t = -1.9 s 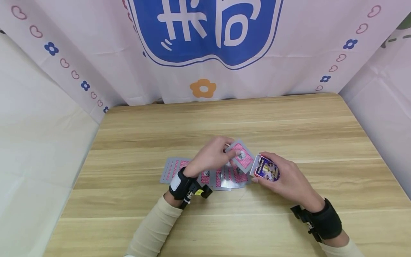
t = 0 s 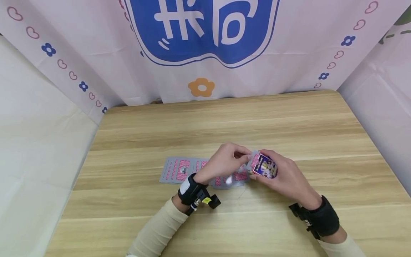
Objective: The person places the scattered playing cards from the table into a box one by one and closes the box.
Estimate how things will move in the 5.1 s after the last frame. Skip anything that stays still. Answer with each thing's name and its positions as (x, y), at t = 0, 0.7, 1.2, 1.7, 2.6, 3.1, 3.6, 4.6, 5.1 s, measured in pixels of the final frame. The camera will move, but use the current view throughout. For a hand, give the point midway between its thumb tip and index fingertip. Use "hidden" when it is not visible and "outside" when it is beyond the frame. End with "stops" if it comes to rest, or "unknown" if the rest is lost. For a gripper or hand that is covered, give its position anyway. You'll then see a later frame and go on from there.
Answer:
pink-backed playing card: (238, 171) (238, 171) (238, 171) (237, 170) (236, 154) (241, 159) (246, 157) (256, 162) (258, 166)
left hand: (247, 158) (247, 164) (236, 162) (230, 168) (230, 147) (236, 148) (240, 148) (246, 157) (246, 163)

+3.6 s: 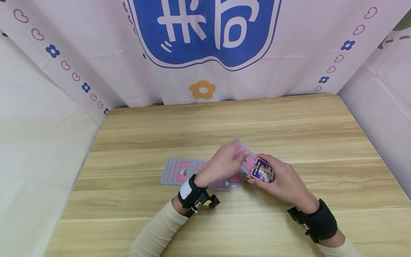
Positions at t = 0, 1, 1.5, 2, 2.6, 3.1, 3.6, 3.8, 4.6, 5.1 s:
pink-backed playing card: (247, 158) (257, 163) (259, 167) hidden hidden hidden hidden hidden hidden hidden
pink-backed playing card: hidden hidden hidden (233, 173) (231, 163) (239, 153) (249, 155) (253, 157) (260, 165) hidden
left hand: (240, 150) (247, 159) (247, 165) (233, 164) (226, 165) (237, 147) (243, 148) (246, 152) (246, 164) (230, 160)

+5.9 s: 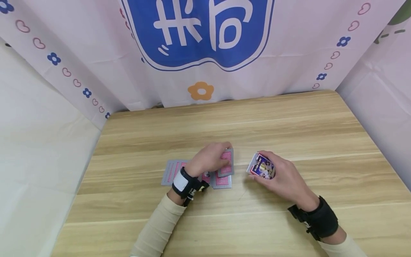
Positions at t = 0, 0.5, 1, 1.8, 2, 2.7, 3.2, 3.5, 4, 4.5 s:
pink-backed playing card: (225, 162) (240, 153) (248, 154) (258, 162) (260, 163) hidden hidden hidden hidden hidden
pink-backed playing card: hidden (222, 174) (222, 174) (222, 174) (222, 174) (221, 173) (221, 168) (224, 164) (238, 156) (239, 156)
left hand: (227, 157) (237, 146) (245, 147) (246, 158) (246, 159) (219, 167) (217, 164) (220, 160) (233, 147) (234, 149)

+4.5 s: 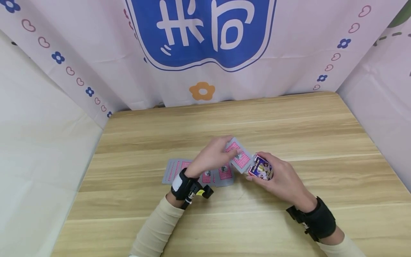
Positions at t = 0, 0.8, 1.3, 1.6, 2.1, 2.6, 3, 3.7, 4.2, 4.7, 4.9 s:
pink-backed playing card: (240, 156) (253, 161) (255, 164) (257, 166) hidden hidden hidden hidden hidden hidden hidden
pink-backed playing card: (225, 170) (225, 170) (225, 170) (225, 170) (225, 169) (223, 164) (231, 155) (242, 155) (247, 157) (252, 161) (253, 161)
left hand: (235, 149) (242, 156) (242, 162) (243, 163) (218, 165) (216, 163) (227, 154) (238, 149) (241, 152) (240, 159) (241, 158)

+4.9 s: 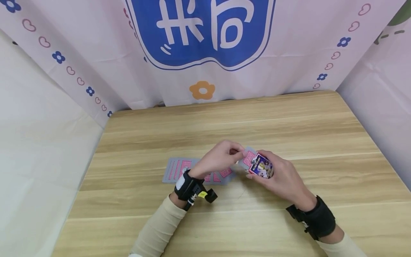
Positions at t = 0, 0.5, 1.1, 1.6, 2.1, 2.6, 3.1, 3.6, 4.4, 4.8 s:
pink-backed playing card: hidden hidden (225, 168) (224, 165) (222, 165) (227, 156) (235, 153) (240, 155) (253, 157) (256, 160)
left hand: (241, 156) (245, 163) (238, 160) (216, 166) (215, 164) (224, 155) (233, 153) (238, 149) (242, 155) (241, 161)

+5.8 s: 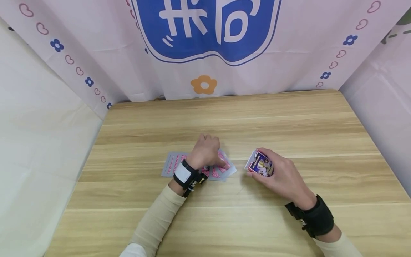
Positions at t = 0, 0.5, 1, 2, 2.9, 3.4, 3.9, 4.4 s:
pink-backed playing card: (222, 161) (218, 153) (223, 151) (248, 155) (256, 161) hidden hidden hidden
pink-backed playing card: hidden (223, 165) (223, 165) (223, 165) (223, 165) (223, 165) (222, 160) (224, 147)
left hand: (216, 159) (213, 154) (219, 148) (244, 152) (242, 160) (233, 148) (214, 159) (218, 149)

